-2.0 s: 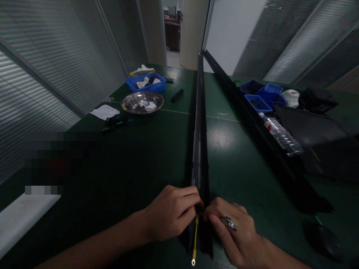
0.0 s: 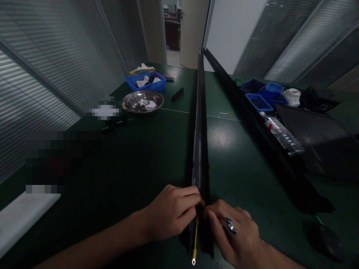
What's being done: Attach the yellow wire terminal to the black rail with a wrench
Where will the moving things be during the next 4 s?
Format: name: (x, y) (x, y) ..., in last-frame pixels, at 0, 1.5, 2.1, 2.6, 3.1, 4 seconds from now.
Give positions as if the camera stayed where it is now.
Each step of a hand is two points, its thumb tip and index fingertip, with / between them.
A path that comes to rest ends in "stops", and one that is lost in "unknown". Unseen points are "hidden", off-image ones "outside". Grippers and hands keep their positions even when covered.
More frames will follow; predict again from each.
silver wrench: (221, 220) (225, 215) (225, 228) (225, 233) (225, 238) (229, 252)
left hand: (197, 207)/(203, 213) (196, 206)/(204, 213) (196, 207)/(205, 212) (196, 207)/(206, 212) (196, 207)/(205, 214) (200, 228)/(210, 227)
right hand: (213, 217)/(205, 221) (216, 213)/(208, 218) (212, 216)/(209, 225) (211, 219)/(207, 227) (212, 231)/(210, 229) (222, 262)/(217, 246)

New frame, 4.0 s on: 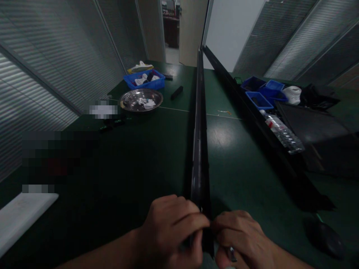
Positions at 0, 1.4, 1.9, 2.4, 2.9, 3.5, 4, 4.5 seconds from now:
silver wrench: (229, 252) (229, 247) (228, 248) (228, 246) (227, 243) stops
left hand: (200, 228)/(210, 227) (211, 226)/(212, 222) (212, 226)/(213, 223) (213, 226)/(213, 220) (214, 224)/(211, 219) stops
right hand: (223, 263)/(218, 246) (219, 252)/(219, 247) (217, 252)/(212, 240) (221, 261)/(206, 231) (223, 257)/(206, 228) (226, 261)/(206, 227) (225, 255)/(206, 225) (225, 256)/(206, 224)

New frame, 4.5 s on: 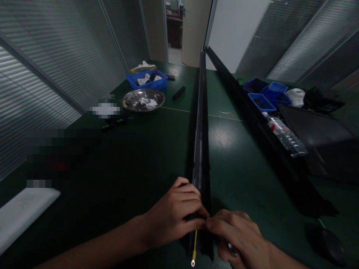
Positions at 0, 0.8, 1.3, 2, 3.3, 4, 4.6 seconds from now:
silver wrench: (229, 246) (230, 245) (230, 246) (230, 246) (229, 218) (220, 226) (219, 229)
left hand: (214, 225)/(210, 222) (212, 222)/(208, 223) (211, 222)/(208, 224) (210, 222)/(208, 224) (206, 209)/(211, 211) (182, 172)/(191, 172) (184, 177)/(192, 177)
right hand: (225, 260)/(206, 227) (226, 257)/(207, 230) (224, 251)/(205, 230) (226, 252)/(205, 232) (242, 223)/(233, 224) (222, 249)/(219, 238) (219, 250)/(213, 238)

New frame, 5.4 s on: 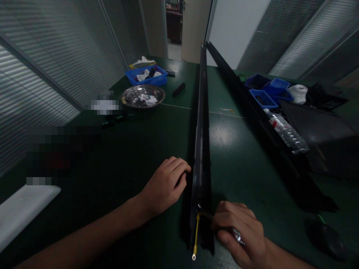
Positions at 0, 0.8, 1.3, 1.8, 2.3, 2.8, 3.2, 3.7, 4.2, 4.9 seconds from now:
right hand: (223, 237)/(214, 233) (226, 227)/(219, 227) (219, 243)/(220, 230) (218, 250)/(219, 233) (218, 247)/(216, 233) (220, 241)/(214, 231) (220, 227)/(217, 230) (217, 215)/(213, 223) (216, 231)/(213, 233) (219, 216)/(218, 232)

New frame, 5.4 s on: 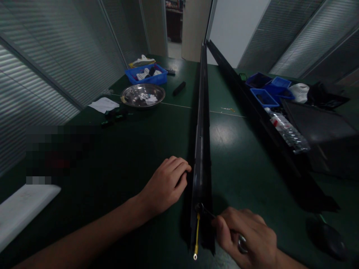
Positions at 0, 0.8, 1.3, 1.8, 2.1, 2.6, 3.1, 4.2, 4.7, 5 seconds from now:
silver wrench: (222, 225) (222, 222) (221, 217) (221, 217) (226, 216) (222, 223) (222, 220) (220, 215) (224, 221) (223, 220)
right hand: (219, 218)/(220, 238) (219, 214)/(222, 233) (217, 213)/(218, 227) (215, 220)/(218, 228) (221, 208)/(226, 228) (219, 215)/(222, 237) (218, 212)/(220, 232) (215, 212)/(219, 225) (221, 212)/(225, 234) (219, 212)/(223, 233)

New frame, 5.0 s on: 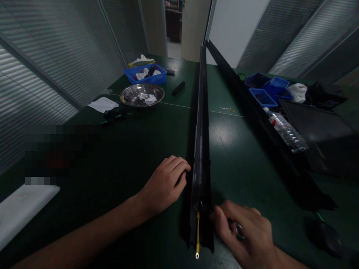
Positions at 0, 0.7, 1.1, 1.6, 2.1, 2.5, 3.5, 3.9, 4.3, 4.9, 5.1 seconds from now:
silver wrench: (222, 218) (219, 212) (224, 215) (220, 216) (221, 210) (225, 207) (219, 216) (218, 213) (224, 215) (220, 222) (220, 222)
right hand: (217, 210)/(221, 231) (213, 209)/(220, 223) (218, 205)/(221, 225) (217, 210)/(221, 231) (216, 203)/(215, 218) (219, 199)/(219, 217) (216, 211)/(220, 231) (213, 210)/(215, 224) (220, 208)/(222, 229) (216, 213)/(220, 234) (216, 213)/(222, 237)

